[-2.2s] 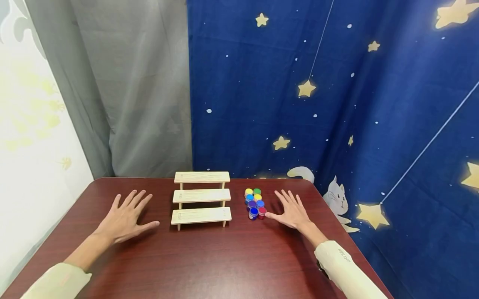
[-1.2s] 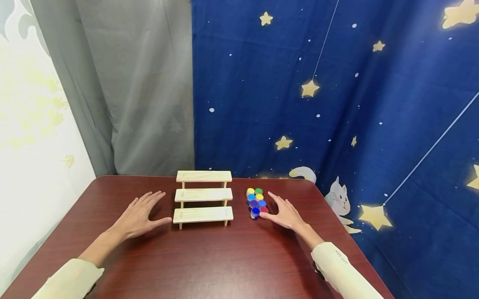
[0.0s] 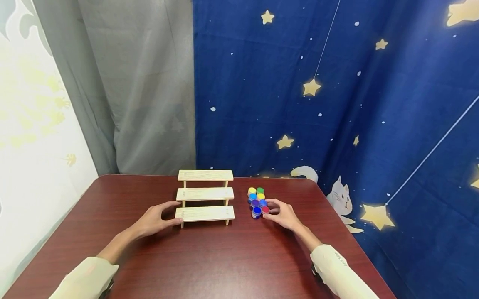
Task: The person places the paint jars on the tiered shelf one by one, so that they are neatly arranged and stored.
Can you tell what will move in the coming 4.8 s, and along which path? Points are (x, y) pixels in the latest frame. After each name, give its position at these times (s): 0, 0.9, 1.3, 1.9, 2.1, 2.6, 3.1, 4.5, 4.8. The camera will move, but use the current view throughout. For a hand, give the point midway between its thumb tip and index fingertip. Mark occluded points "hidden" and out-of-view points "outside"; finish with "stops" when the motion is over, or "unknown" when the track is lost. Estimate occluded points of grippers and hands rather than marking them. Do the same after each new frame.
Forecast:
red paint jar: (266, 211) (266, 211) (266, 211) (267, 212) (267, 210) (268, 204) (261, 198) (224, 180) (213, 176)
right hand: (260, 209) (260, 213) (260, 213) (260, 213) (261, 211) (262, 205) (255, 198) (217, 182) (206, 177)

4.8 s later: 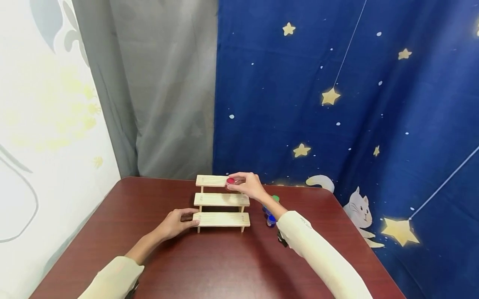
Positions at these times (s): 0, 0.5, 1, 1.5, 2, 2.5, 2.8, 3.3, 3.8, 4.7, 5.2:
red paint jar: (231, 182) (214, 175) (205, 175) stops
right hand: (224, 183) (207, 175) (197, 175) (196, 174) (203, 175) (210, 177) (214, 179) (221, 182) (230, 185) (247, 196) (259, 203)

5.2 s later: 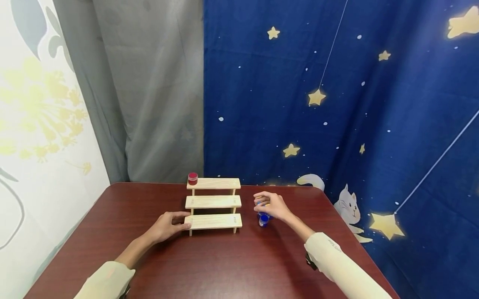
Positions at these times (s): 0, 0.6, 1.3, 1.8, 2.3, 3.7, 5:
dark blue paint jar: (264, 219) (264, 219) (264, 219) (264, 220) (263, 221) (255, 200) (231, 184)
right hand: (250, 203) (260, 211) (262, 217) (261, 220) (258, 222) (251, 201) (226, 185)

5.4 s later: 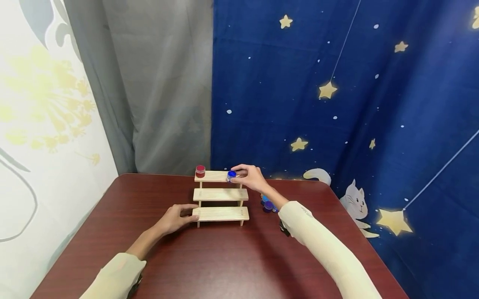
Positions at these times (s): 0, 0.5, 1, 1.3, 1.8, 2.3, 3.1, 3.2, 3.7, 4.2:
dark blue paint jar: (232, 175) (225, 172) (220, 171) stops
right hand: (227, 175) (221, 172) (216, 171) (216, 170) (222, 172) (228, 174) (238, 178) (240, 179) (251, 184) (259, 188)

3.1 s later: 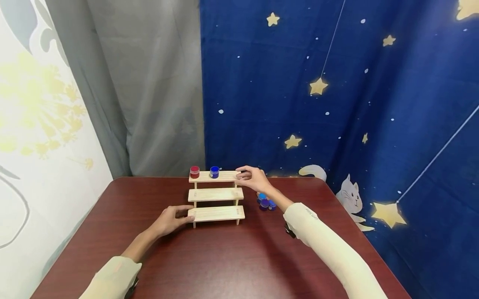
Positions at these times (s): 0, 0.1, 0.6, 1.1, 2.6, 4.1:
right hand: (232, 177) (234, 178) (245, 183) (253, 187) (271, 198) (268, 208)

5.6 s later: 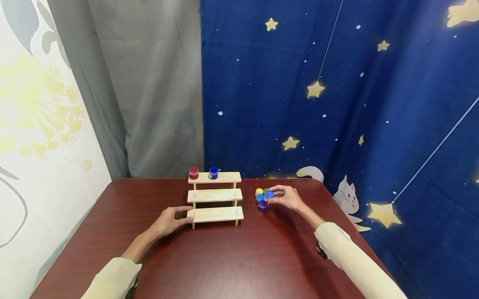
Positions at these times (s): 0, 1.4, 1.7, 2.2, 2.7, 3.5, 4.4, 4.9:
cornflower blue paint jar: (269, 196) (246, 177) (240, 175) (235, 173) stops
right hand: (265, 196) (240, 178) (234, 175) (229, 172) (227, 172) (234, 173) (251, 187) (259, 196)

